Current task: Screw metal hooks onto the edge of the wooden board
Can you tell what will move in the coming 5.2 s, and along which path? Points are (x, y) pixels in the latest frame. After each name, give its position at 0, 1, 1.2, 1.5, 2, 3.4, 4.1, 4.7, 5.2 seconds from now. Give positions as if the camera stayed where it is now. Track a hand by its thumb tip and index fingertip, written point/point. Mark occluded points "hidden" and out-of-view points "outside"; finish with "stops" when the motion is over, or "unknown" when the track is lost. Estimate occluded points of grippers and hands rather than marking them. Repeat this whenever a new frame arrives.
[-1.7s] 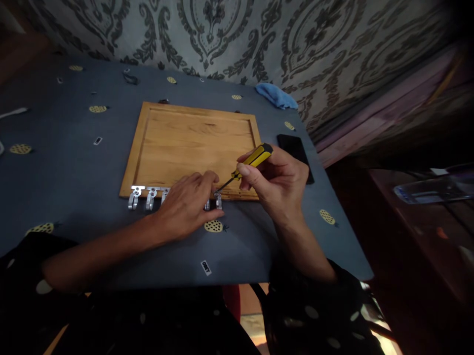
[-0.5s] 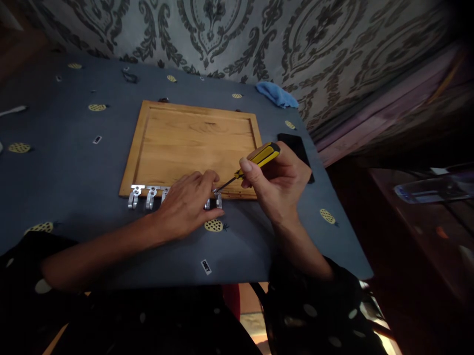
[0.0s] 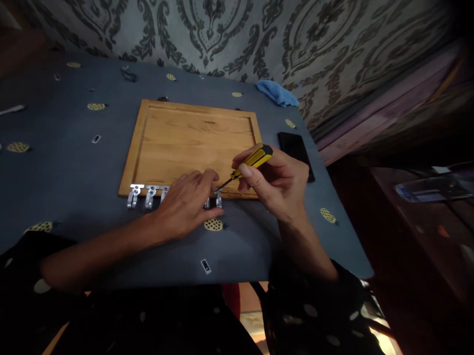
yellow and black screwdriver: (248, 165) (255, 161) (264, 157) (256, 160) (250, 164) (237, 166) (237, 161) (240, 161) (251, 165)
right hand: (234, 166)/(233, 166) (243, 157)/(244, 161) (257, 150)/(252, 158) (243, 155)/(244, 165) (237, 160)/(239, 166) (254, 137)/(226, 142) (246, 143)/(231, 150) (257, 136)/(240, 148) (278, 139)/(255, 151)

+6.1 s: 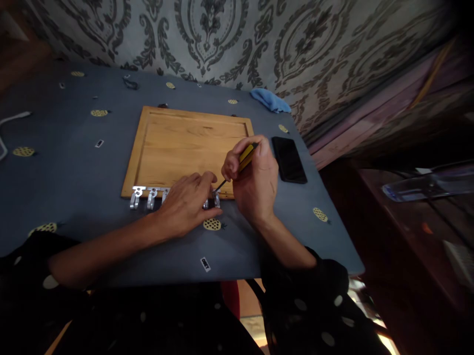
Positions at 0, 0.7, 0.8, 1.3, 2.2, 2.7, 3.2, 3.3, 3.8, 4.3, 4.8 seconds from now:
yellow and black screwdriver: (241, 162) (234, 168) (232, 167) (232, 163) (244, 175) (242, 177) (238, 167) (240, 167) (236, 166) (233, 159) (233, 158)
right hand: (255, 137)/(239, 157) (225, 132)/(239, 168) (220, 126)/(236, 164) (223, 114)/(236, 158) (263, 129)/(258, 170) (261, 132)/(249, 172) (256, 137)/(238, 161) (253, 136)/(238, 160) (251, 136)/(233, 157) (226, 157)/(225, 167) (225, 157)/(226, 166)

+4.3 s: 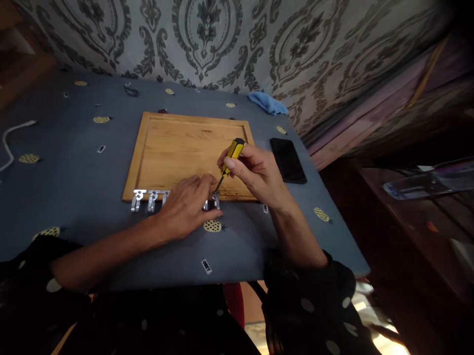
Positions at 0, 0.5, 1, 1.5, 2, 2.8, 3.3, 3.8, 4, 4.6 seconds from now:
yellow and black screwdriver: (230, 161) (230, 160) (232, 163) (232, 163) (235, 161) (233, 161) (236, 172) (235, 172) (235, 169) (234, 161)
right hand: (223, 159)/(223, 169) (221, 159)/(224, 168) (226, 157)/(224, 167) (228, 156)/(223, 167) (229, 156)/(227, 169) (226, 158)/(221, 148) (231, 141)/(232, 165) (237, 145)/(228, 164) (231, 152)/(223, 160) (223, 155)/(222, 163)

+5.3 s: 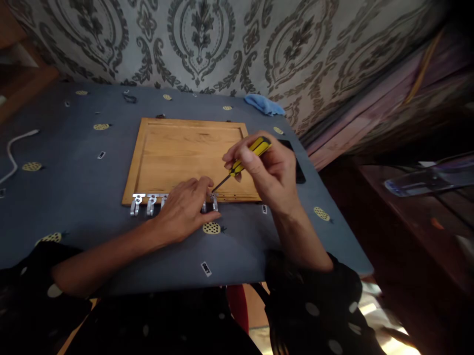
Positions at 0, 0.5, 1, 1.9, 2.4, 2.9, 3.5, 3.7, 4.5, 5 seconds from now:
yellow and black screwdriver: (244, 162) (234, 167) (233, 167) (230, 168) (230, 164) (230, 170) (242, 165) (237, 167) (230, 169) (233, 167)
right hand: (237, 150)/(234, 159) (224, 160)/(224, 167) (219, 166)/(223, 170) (212, 172)/(221, 175) (211, 164)/(226, 174) (213, 166)/(226, 181) (223, 160)/(228, 173) (219, 163)/(226, 175) (213, 167)/(222, 180) (217, 170)/(217, 172)

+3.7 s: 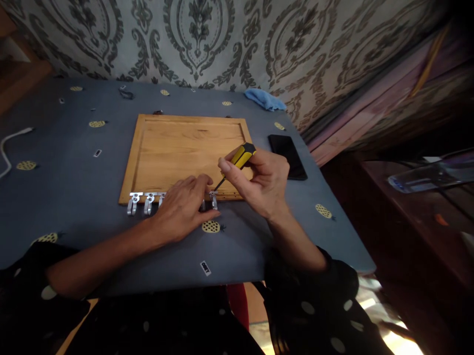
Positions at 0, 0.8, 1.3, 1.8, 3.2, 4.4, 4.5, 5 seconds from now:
yellow and black screwdriver: (236, 164) (229, 166) (231, 164) (231, 166) (226, 160) (233, 160) (231, 161) (229, 162)
right hand: (216, 160)/(224, 172) (210, 164)/(220, 177) (215, 167)/(216, 169) (217, 169)/(210, 159) (213, 161)/(213, 162) (219, 157)/(219, 163) (218, 158)/(218, 162) (216, 162)/(215, 163)

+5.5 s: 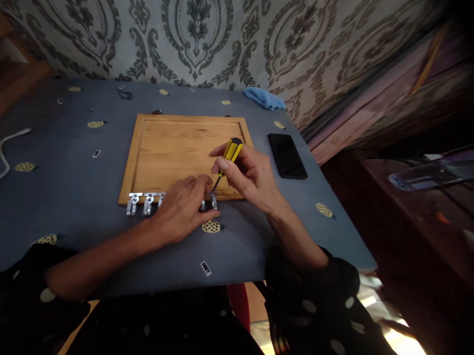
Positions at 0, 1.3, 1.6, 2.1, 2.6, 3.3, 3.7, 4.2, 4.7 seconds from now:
yellow and black screwdriver: (227, 161) (279, 169) (277, 168) (266, 165) (253, 181) (255, 180) (253, 181) (253, 188) (253, 188)
left hand: (215, 211)/(210, 192) (212, 211)/(209, 191) (212, 213)/(211, 192) (140, 160)/(131, 142) (112, 162)/(107, 154) (110, 156)/(102, 151) (136, 174)/(129, 161) (203, 216)/(201, 184) (203, 211)/(202, 182)
right hand: (216, 159)/(210, 159) (282, 155)/(271, 158) (282, 154)/(271, 156) (273, 158)/(266, 159) (254, 186)/(251, 178) (251, 184)/(246, 174) (248, 185)/(247, 175) (247, 192)/(246, 183) (247, 192)/(245, 183)

